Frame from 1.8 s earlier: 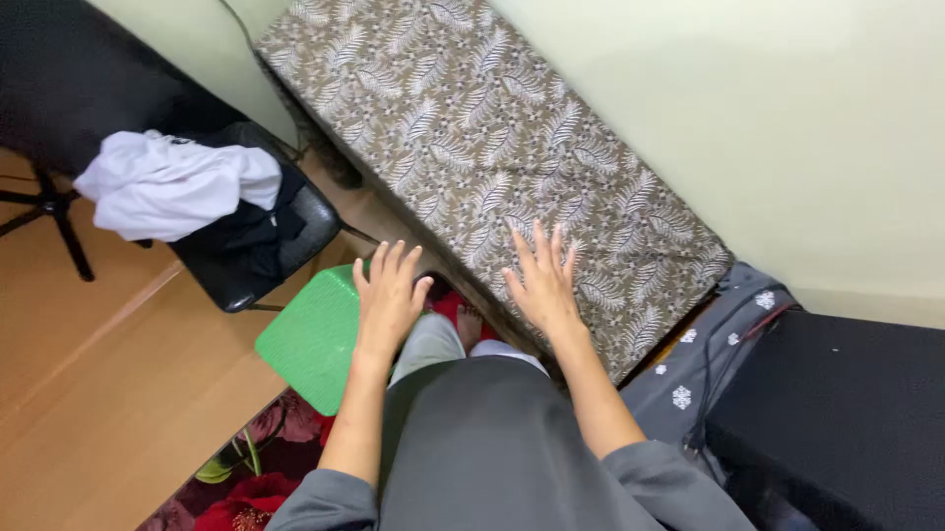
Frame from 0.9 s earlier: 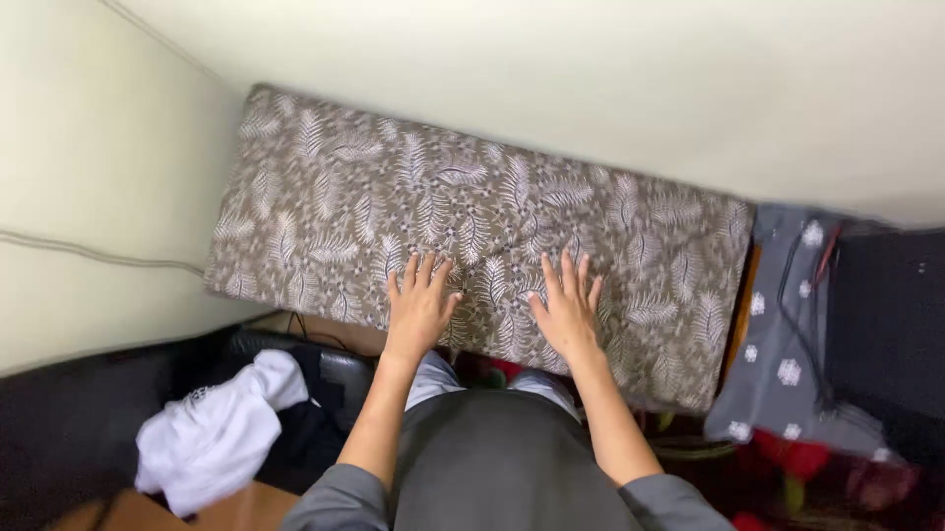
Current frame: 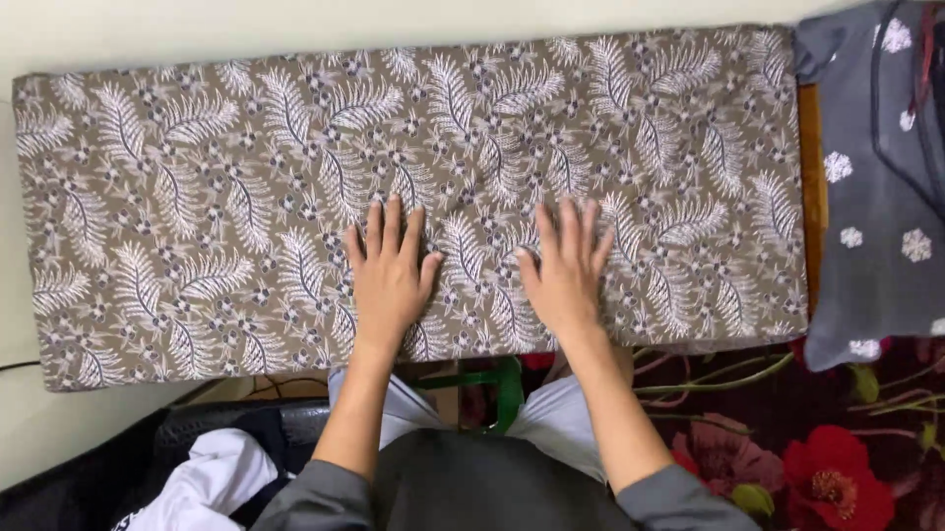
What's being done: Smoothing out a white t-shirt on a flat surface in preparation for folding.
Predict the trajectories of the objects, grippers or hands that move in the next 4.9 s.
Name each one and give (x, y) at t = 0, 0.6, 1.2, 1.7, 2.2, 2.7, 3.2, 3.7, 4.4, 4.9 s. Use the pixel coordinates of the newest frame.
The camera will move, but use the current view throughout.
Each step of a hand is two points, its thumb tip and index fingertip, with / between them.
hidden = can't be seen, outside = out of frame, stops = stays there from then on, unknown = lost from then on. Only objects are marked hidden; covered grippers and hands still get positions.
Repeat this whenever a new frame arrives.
white t-shirt: (210, 484) (210, 484) (210, 484) (210, 484) (210, 484) (210, 484) (210, 484) (210, 484) (210, 484) (269, 463)
left hand: (438, 253)/(415, 209) (436, 255)/(416, 216) (440, 240)/(423, 199) (440, 236)/(423, 195) (439, 253)/(417, 214) (440, 263)/(424, 225) (440, 257)/(425, 219) (386, 279)/(375, 252) outside outside
right hand: (515, 252)/(541, 200) (554, 246)/(590, 205) (475, 221)/(489, 172) (612, 218)/(641, 185) (520, 264)/(544, 216) (573, 245)/(602, 200) (555, 222)/(590, 178) (461, 298)/(451, 268) (230, 528)/outside outside

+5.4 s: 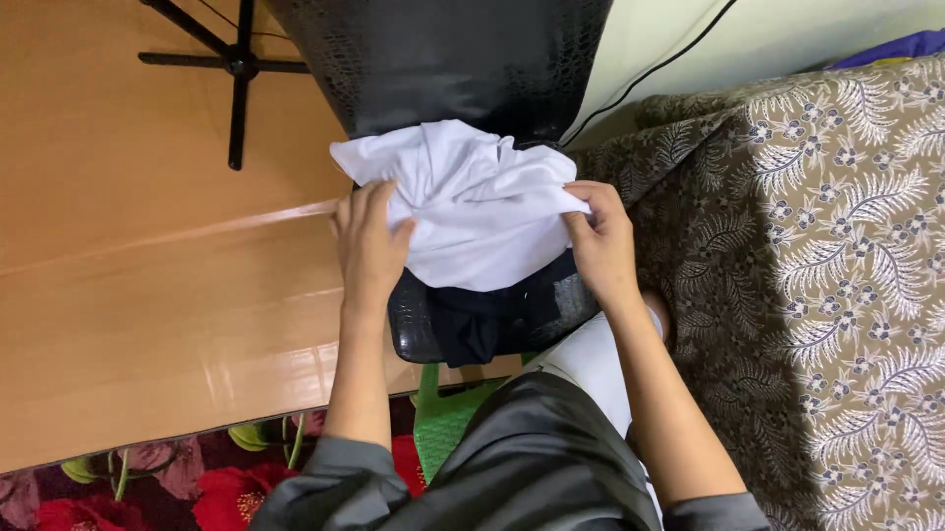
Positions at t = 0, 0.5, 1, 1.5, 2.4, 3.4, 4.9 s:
white t-shirt: (465, 204) (447, 209) (485, 222) (581, 206) (831, 395) outside outside
left hand: (415, 221)/(394, 183) (448, 214)/(444, 207) (438, 236)/(431, 226) (560, 251)/(542, 204) (794, 344)/(816, 307) (880, 385)/(900, 346) (841, 330)/(825, 322)
right hand: (565, 204)/(563, 191) (510, 234)/(527, 179) (521, 233)/(531, 211) (620, 244)/(621, 201) (899, 449)/(880, 418) outside outside

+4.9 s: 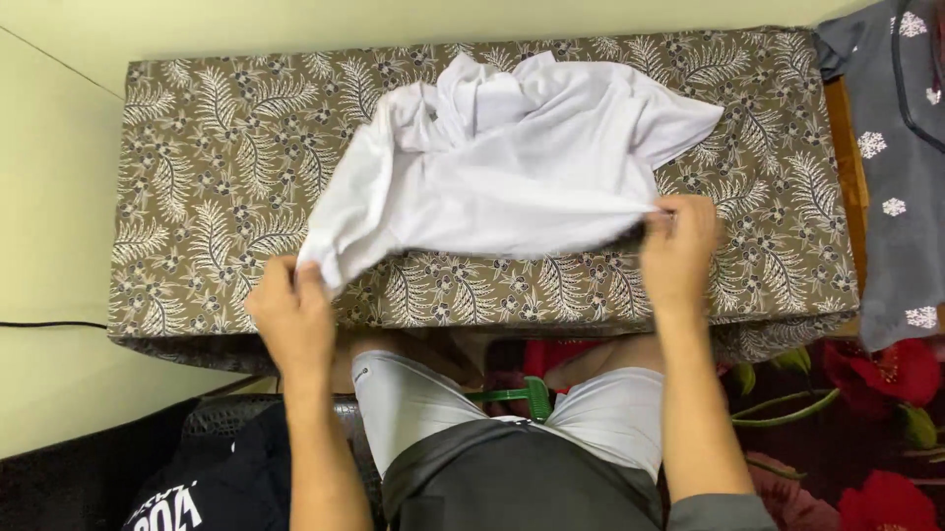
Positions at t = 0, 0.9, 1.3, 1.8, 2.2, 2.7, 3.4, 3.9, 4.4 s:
white t-shirt: (509, 162) (512, 172) (526, 166) (497, 158) (476, 145) (496, 156) (494, 168) (492, 163) (487, 151)
left hand: (308, 264)/(306, 268) (329, 280)/(329, 287) (389, 192)/(370, 171) (310, 188)/(308, 199) (314, 232)/(302, 236) (365, 258)/(341, 237) (328, 234)/(320, 234) (320, 207)/(309, 223) (317, 200)/(304, 196)
right hand: (653, 214)/(659, 208) (583, 237)/(578, 232) (464, 176)/(451, 134) (377, 61)/(379, 51) (410, 181)/(401, 179) (465, 246)/(468, 235) (432, 315)/(429, 285) (416, 234)/(408, 222) (361, 92)/(350, 48)

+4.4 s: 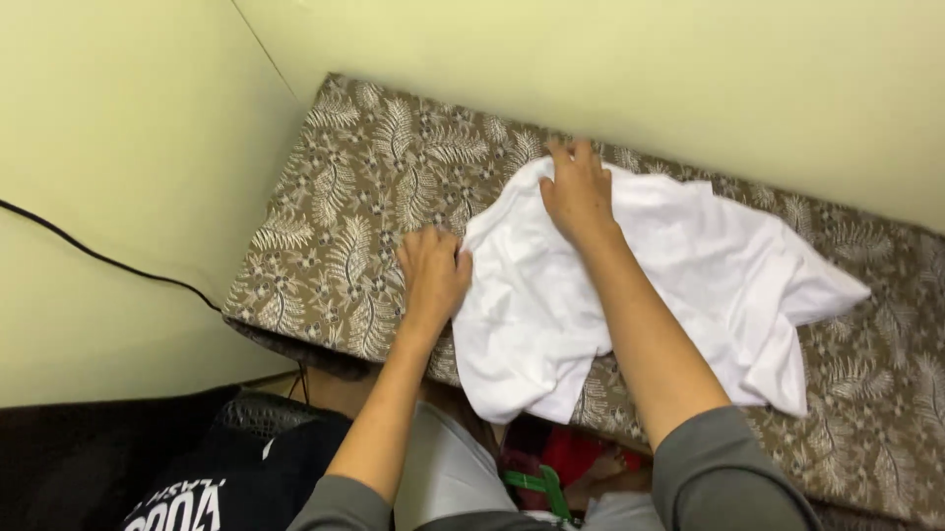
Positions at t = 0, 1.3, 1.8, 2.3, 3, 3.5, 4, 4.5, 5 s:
white t-shirt: (642, 273) (638, 286) (651, 290) (638, 283) (632, 280) (662, 299) (674, 305) (657, 291) (645, 259)
left hand: (467, 257)/(456, 249) (458, 301)/(455, 293) (436, 312)/(427, 316) (446, 315)/(428, 310) (576, 371)/(579, 342) (598, 350)/(599, 347) (709, 383)/(711, 372) (768, 326)/(774, 315) (770, 218)/(787, 201)
right hand: (542, 180)/(548, 143) (534, 404)/(534, 374) (575, 405)/(581, 387) (515, 426)/(515, 404) (742, 419)/(776, 399) (876, 451)/(884, 435) (841, 491)/(833, 477) (857, 326)/(863, 313) (861, 261)/(870, 262)

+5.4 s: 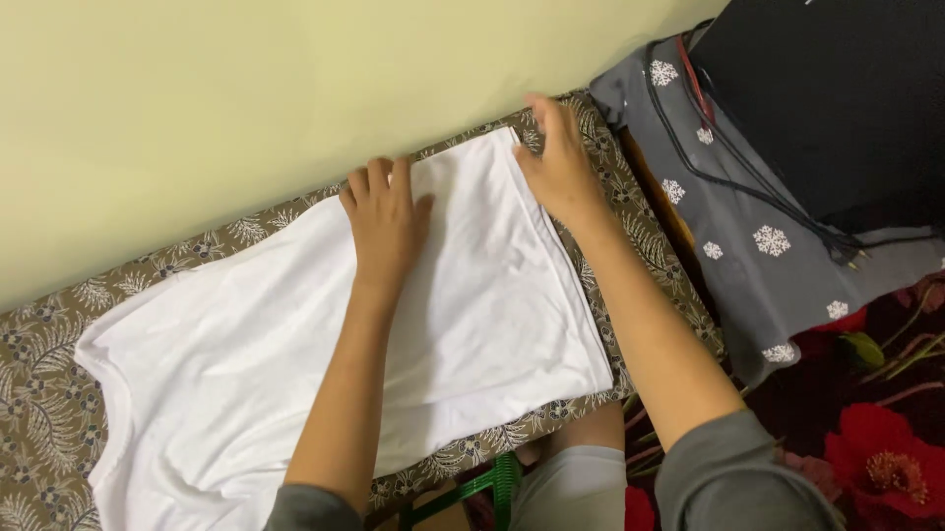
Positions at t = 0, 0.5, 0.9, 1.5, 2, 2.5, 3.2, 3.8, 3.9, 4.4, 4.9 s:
white t-shirt: (347, 347) (339, 357) (361, 415) (334, 423) (315, 429) (317, 439) (295, 456) (303, 455) (312, 443) (340, 406) (345, 426)
left hand: (426, 201)/(407, 161) (487, 309)/(471, 260) (536, 487)/(521, 462) (439, 494)/(429, 485) outside outside outside outside outside (429, 526)/(405, 485) (495, 469)/(496, 466)
right hand: (514, 140)/(532, 88) (578, 349)/(608, 291) (634, 399)/(642, 338) (546, 446)/(545, 426) (435, 490)/(427, 486) outside outside outside outside (546, 448)/(546, 433) (604, 421)/(612, 414)

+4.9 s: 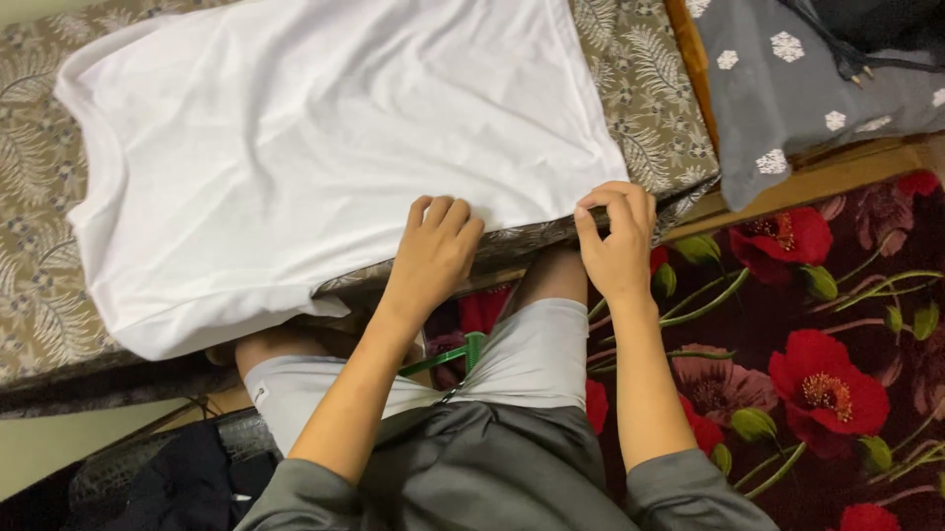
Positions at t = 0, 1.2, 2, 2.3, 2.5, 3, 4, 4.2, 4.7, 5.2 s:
white t-shirt: (340, 148) (372, 130) (364, 123) (362, 118) (372, 116) (364, 116) (369, 138) (363, 141) (345, 143) (357, 136)
left hand: (468, 236)/(470, 227) (513, 204)/(505, 154) (521, 186)/(522, 139) (542, 136)/(546, 100) (537, 97)/(539, 52) (538, 98)/(534, 48) (473, 234)/(467, 179) (481, 251)/(475, 190) (467, 249)/(483, 202) (365, 267)/(331, 219)
right hand: (577, 212)/(585, 204) (622, 163)/(637, 132) (608, 112)/(625, 86) (597, 96)/(614, 68) (611, 105)/(620, 81) (550, 65)/(558, 21) (612, 194)/(635, 142) (623, 187)/(638, 143) (625, 195)/(639, 157) (457, 226)/(454, 185)

